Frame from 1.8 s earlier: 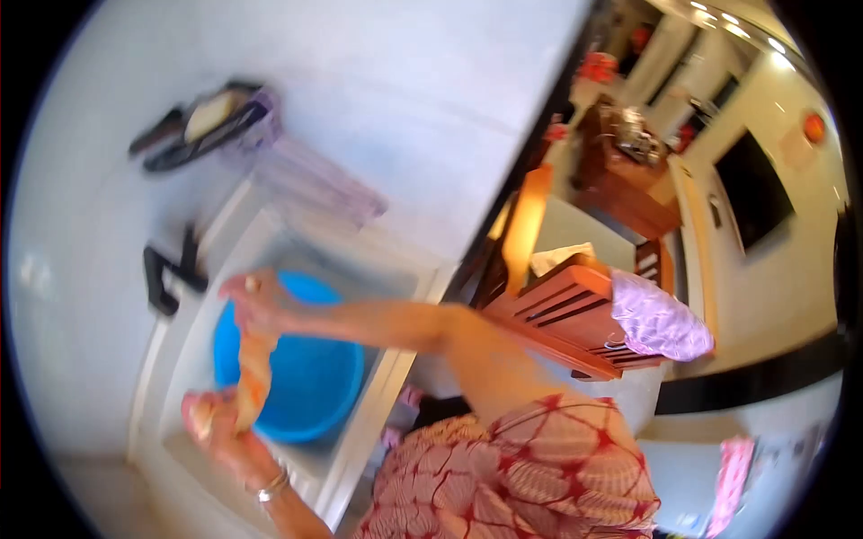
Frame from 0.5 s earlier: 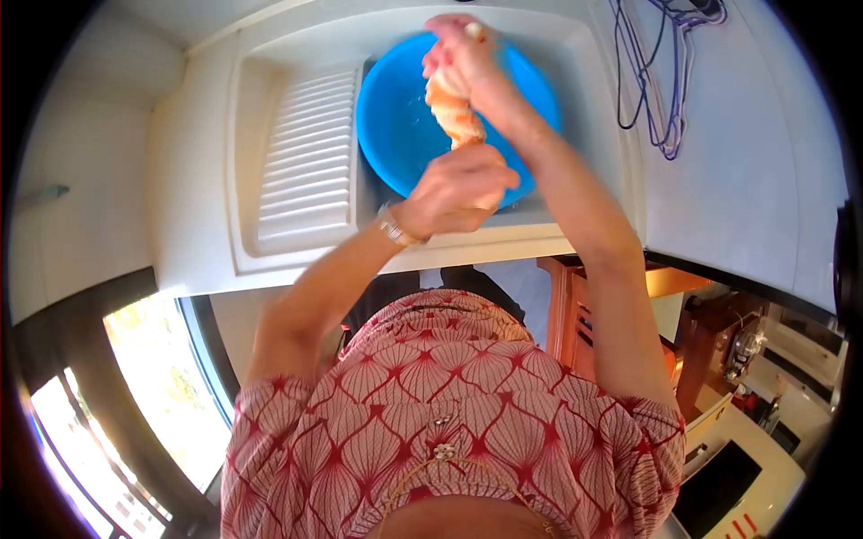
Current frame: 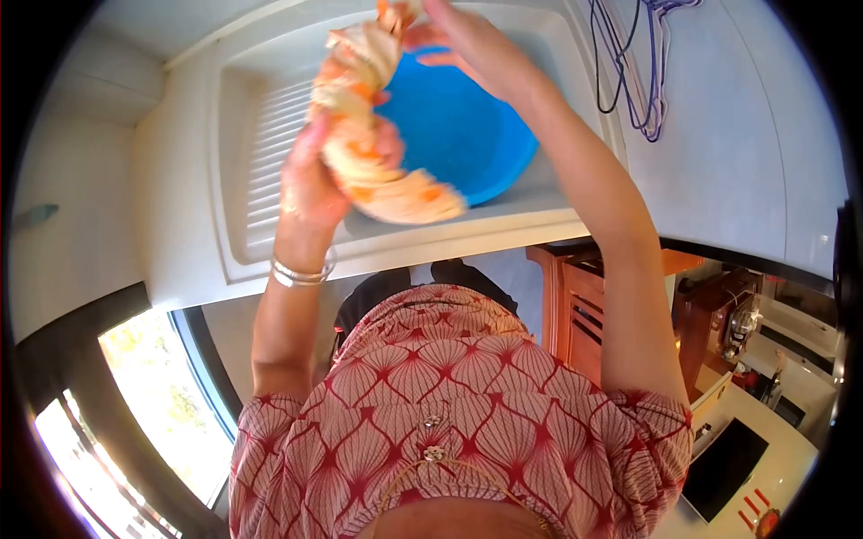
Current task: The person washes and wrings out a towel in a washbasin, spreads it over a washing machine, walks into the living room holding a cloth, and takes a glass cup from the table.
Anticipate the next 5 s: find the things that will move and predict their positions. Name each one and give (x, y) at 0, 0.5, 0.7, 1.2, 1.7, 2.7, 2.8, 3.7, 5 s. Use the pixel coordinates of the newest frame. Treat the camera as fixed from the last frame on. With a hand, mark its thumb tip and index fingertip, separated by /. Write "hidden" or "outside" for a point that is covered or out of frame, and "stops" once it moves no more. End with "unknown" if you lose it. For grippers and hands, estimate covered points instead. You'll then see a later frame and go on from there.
yellow towel with orange pattern: (353, 128) (229, 225) (229, 230) (223, 240) (216, 214) (396, 221) (496, 192) (561, 483) outside
blue plastic basin: (448, 124) (445, 116) (444, 115) (447, 89) (454, 100) (604, 187) (604, 187) hidden hidden
left hand: (306, 114)/(380, 99) (177, 207)/(227, 173) (176, 213)/(224, 180) (172, 220)/(213, 190) (168, 196)/(204, 172) (376, 211)/(403, 179) (473, 223)/(488, 215) (543, 489)/(557, 479) outside
right hand: (420, 28)/(410, 30) (517, 184)/(506, 175) (501, 176)/(498, 160) (528, 78)/(516, 76) (505, 136)/(502, 124) (463, 235)/(445, 232) (489, 290)/(472, 285) (539, 494)/(545, 471) outside

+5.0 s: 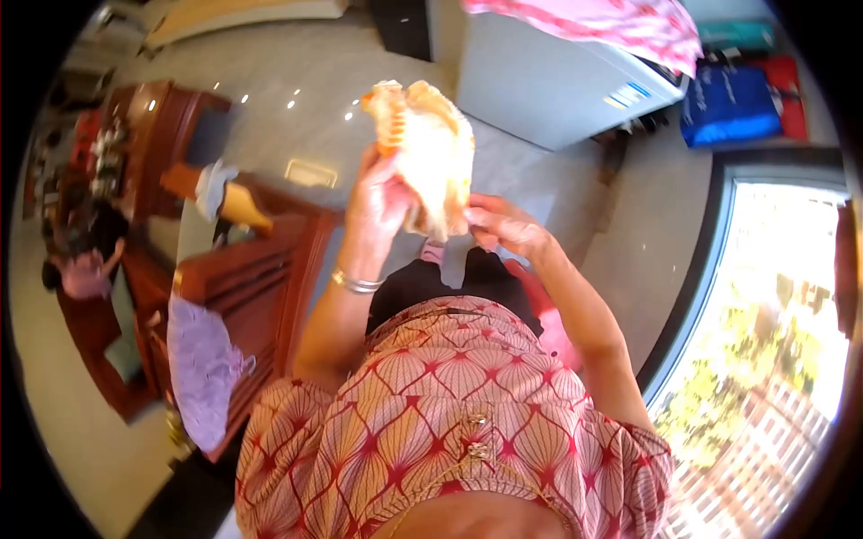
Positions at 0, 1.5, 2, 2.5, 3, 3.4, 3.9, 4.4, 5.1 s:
yellow towel with orange pattern: (425, 155) (648, 212) (532, 173) (632, 169) (618, 169) (600, 86) (580, 36) (583, 12) (600, 58)
pink patterned towel: (593, 24) (593, 24) (593, 24) (593, 24) (593, 24) (593, 24) outside outside outside
left hand: (400, 151)/(404, 134) (561, 200)/(560, 182) (553, 142)/(551, 121) (554, 175)/(551, 147) (467, 92)/(465, 92) outside outside outside outside
right hand: (475, 205)/(458, 208) (770, 274)/(777, 256) (662, 258)/(657, 243) (764, 189)/(769, 173) (778, 190)/(768, 182) (774, 132)/(765, 129) (701, 13)/(702, 15) outside/(698, 5) (758, 88)/(752, 83)

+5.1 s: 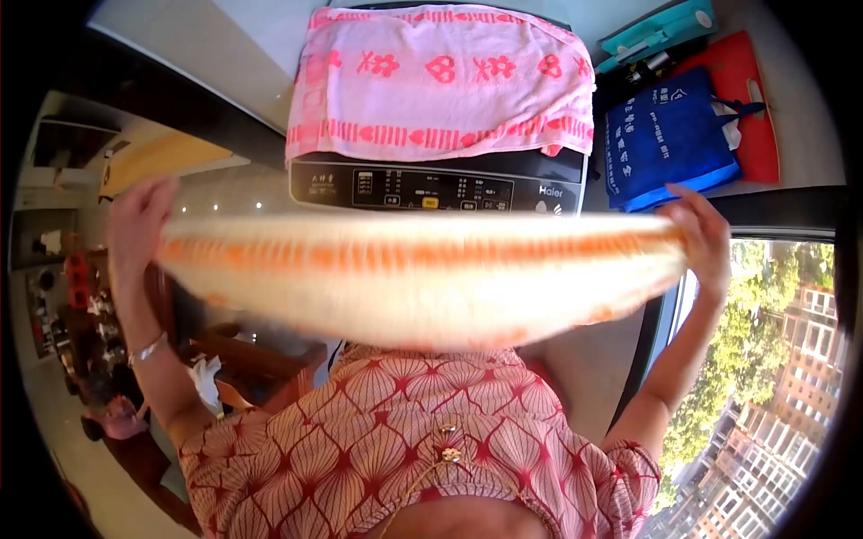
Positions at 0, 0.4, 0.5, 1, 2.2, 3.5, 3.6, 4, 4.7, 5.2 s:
yellow towel with orange pattern: (425, 276) (434, 168) (434, 168) (434, 168) (434, 168) hidden hidden hidden hidden hidden
crumpled white cloth: (205, 381) (205, 381) (205, 381) (205, 381) (205, 381) (205, 381) (205, 381) (213, 379) (189, 374) (139, 306)
left hand: (168, 186)/(169, 186) (254, 94)/(252, 85) (248, 132)/(247, 122) (328, 223)/(303, 205) (190, 343)/(191, 337) (205, 368)/(209, 366) (211, 374)/(218, 372) (211, 373)/(227, 391) (188, 377)/(194, 388) (141, 315)/(143, 315)
right hand: (680, 209)/(673, 192) (612, 141)/(622, 134) (597, 218)/(601, 214) (543, 249)/(544, 242) (155, 278)/(160, 277) (82, 334)/(78, 344) (70, 334)/(66, 346) unknown

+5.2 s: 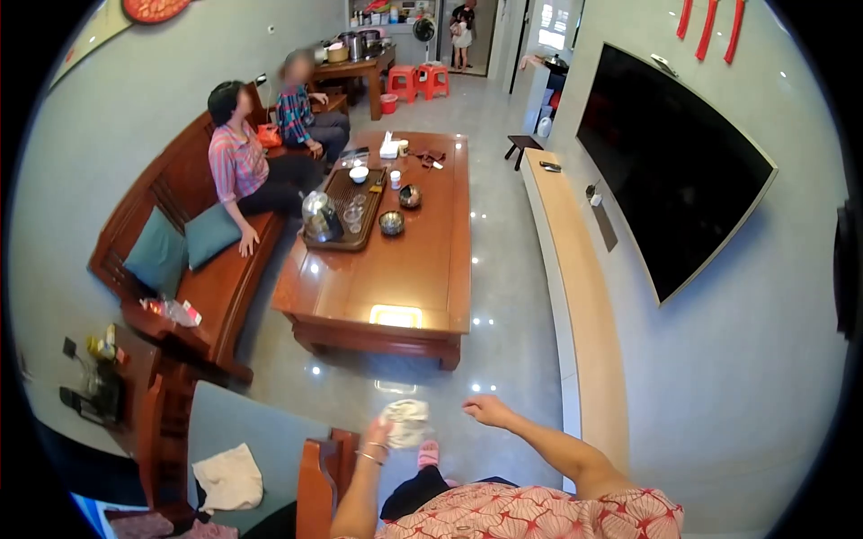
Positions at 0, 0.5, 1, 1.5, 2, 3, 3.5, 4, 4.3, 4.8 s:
crumpled white cloth: (406, 422) (490, 369) (576, 293) (539, 226) (546, 180) (514, 120) (510, 99) (499, 93) (492, 87) (485, 80)
left hand: (389, 425)/(387, 414) (487, 364)/(486, 352) (581, 298)/(571, 284) (540, 219)/(530, 214) (538, 180)/(541, 188) (506, 116)/(505, 120) (508, 94)/(505, 101) (497, 88)/(493, 92) (490, 82)/(486, 88) (480, 76)/(483, 81)
right hand: (471, 411)/(470, 409) (522, 386)/(512, 384) (594, 295)/(565, 298) (550, 232)/(539, 234) (551, 168)/(549, 171) (518, 115)/(518, 120) (512, 95)/(513, 99) (503, 91)/(501, 96) (497, 84)/(496, 87) (487, 77)/(487, 80)

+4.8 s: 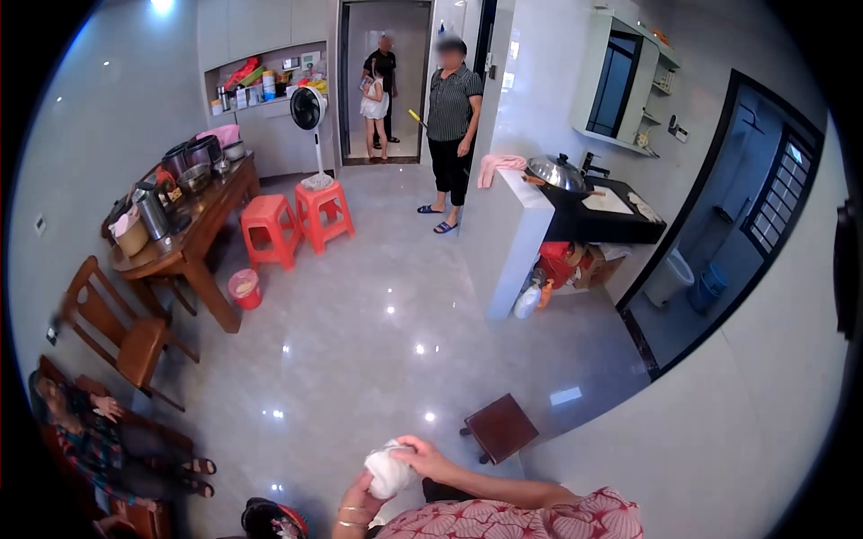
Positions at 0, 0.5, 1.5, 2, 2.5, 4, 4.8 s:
crumpled white cloth: (388, 470) (371, 425) (391, 378) (378, 390) (345, 401) (293, 333) (305, 323)
left hand: (368, 470)/(382, 462) (351, 425)/(353, 425) (407, 381)/(417, 359) (375, 404)/(369, 394) (318, 402)/(331, 394) (283, 324)/(286, 326) (238, 387)/(210, 392)
right hand: (395, 451)/(395, 443) (381, 402)/(378, 399) (413, 372)/(396, 373) (390, 381)/(379, 385) (578, 298)/(587, 305) (304, 335)/(303, 333) (300, 320)/(303, 329)

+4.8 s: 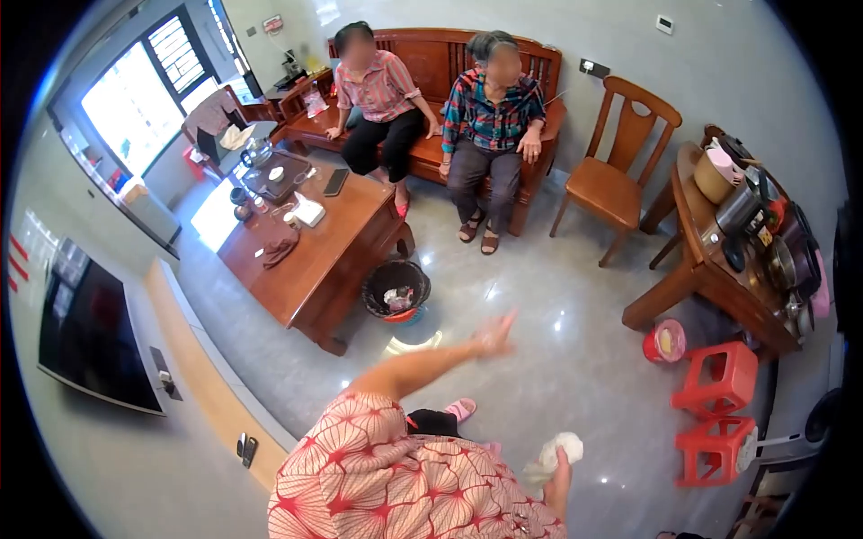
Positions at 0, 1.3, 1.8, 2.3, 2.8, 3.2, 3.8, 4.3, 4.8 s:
crumpled white cloth: (558, 453) (564, 458) (562, 464) (557, 496) (594, 468) (619, 482) (617, 490) outside (609, 510)
left hand: (509, 348)/(511, 308) (443, 255)/(424, 231) (486, 321)/(487, 319) (502, 396)/(497, 380) (504, 373)/(505, 361) (554, 262)/(526, 233) (577, 436)/(586, 425) (607, 458)/(613, 451) (659, 466)/(663, 455)
right hand: (563, 449)/(554, 446) (567, 453)/(559, 448) (569, 459)/(558, 455) (566, 492)/(553, 487) (607, 470)/(594, 465) (627, 476)/(609, 479) (629, 487)/(611, 487) outside (664, 501)/(653, 501)

